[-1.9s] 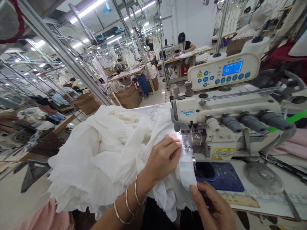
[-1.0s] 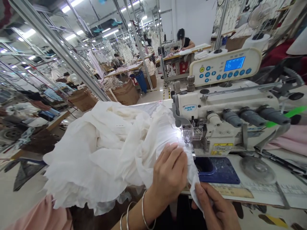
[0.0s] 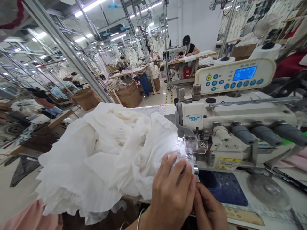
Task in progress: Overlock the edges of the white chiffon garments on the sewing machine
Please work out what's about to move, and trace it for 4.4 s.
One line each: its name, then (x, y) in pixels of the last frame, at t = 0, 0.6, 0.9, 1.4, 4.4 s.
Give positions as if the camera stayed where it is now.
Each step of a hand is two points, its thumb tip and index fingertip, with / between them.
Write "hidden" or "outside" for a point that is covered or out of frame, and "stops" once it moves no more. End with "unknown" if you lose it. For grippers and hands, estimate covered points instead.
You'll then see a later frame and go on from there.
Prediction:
white chiffon garment: (146, 153) (143, 149) (137, 151) (132, 159) (137, 207)
left hand: (189, 176)/(194, 168) (174, 152)/(184, 152) (174, 133)/(181, 143) (170, 139)/(167, 131) (183, 160)/(170, 159)
right hand: (191, 190)/(184, 194) (172, 194)/(168, 184) (169, 204)/(163, 204) (164, 206)/(165, 195) (203, 224)/(199, 206)

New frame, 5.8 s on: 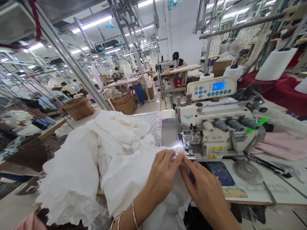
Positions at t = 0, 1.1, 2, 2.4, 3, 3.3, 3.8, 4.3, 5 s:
white chiffon garment: (141, 176) (146, 174) (146, 176) (149, 176) (151, 179) (150, 178) (150, 176) (151, 171) (150, 167)
left hand: (173, 164)/(185, 154) (184, 160)/(190, 154) (189, 165)/(193, 159) (185, 156)/(190, 151) (190, 162)/(189, 156) (184, 158)/(189, 153) (183, 158)/(190, 154) (187, 160)/(189, 157) (186, 161)/(191, 158)
right hand: (184, 168)/(181, 157) (196, 165)/(194, 158) (194, 189)/(193, 196) (194, 185)/(192, 186) (192, 188)/(191, 188) (192, 186)/(190, 187) (194, 184)/(191, 187) (193, 183)/(191, 189) (193, 186)/(192, 199)

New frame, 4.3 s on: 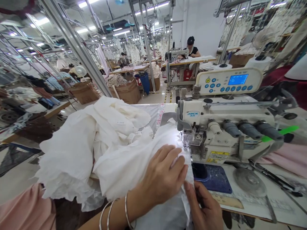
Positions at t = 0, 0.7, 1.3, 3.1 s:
white chiffon garment: (141, 166) (141, 162) (143, 156) (147, 161)
left hand: (182, 162)/(185, 159) (181, 163)/(187, 159) (179, 162)/(185, 162) (173, 143)/(178, 140)
right hand: (185, 185)/(182, 190) (184, 188)/(182, 200) (186, 185)/(183, 197) (188, 201)/(185, 193)

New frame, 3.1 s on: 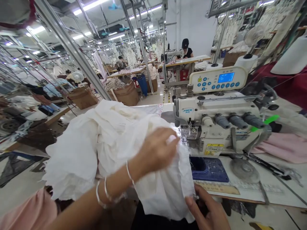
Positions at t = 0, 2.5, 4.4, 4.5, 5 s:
white chiffon garment: (149, 157) (150, 150) (150, 146) (151, 145) (148, 143)
left hand: (171, 138)/(176, 136) (177, 144)/(182, 144) (180, 152)/(182, 152) (180, 151)/(182, 151) (180, 146)/(183, 147)
right hand: (189, 190)/(185, 184) (184, 172)/(183, 180) (186, 176)/(184, 179) (186, 175)/(184, 177) (184, 174)/(183, 176)

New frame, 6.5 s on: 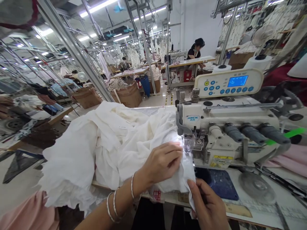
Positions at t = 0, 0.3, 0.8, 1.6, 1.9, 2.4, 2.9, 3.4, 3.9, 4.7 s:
white chiffon garment: (150, 148) (153, 156) (152, 153) (145, 155) (142, 152) (143, 151) (143, 150) (144, 150) (142, 152) (143, 154)
left hand: (180, 157)/(187, 157) (172, 144)/(177, 139) (191, 201)/(194, 189) (187, 170)/(191, 168) (182, 163)/(188, 161) (179, 169)/(188, 167) (184, 170)/(190, 169) (175, 165)/(187, 166) (188, 169)/(188, 168) (179, 167)/(192, 165)
right hand: (189, 182)/(188, 192) (190, 181)/(187, 189) (198, 183)/(196, 199) (196, 196)/(195, 207) (196, 189)/(190, 200) (191, 186)/(186, 190) (187, 181)/(187, 196) (193, 189)/(193, 199) (190, 175)/(186, 179) (189, 178)/(188, 187)

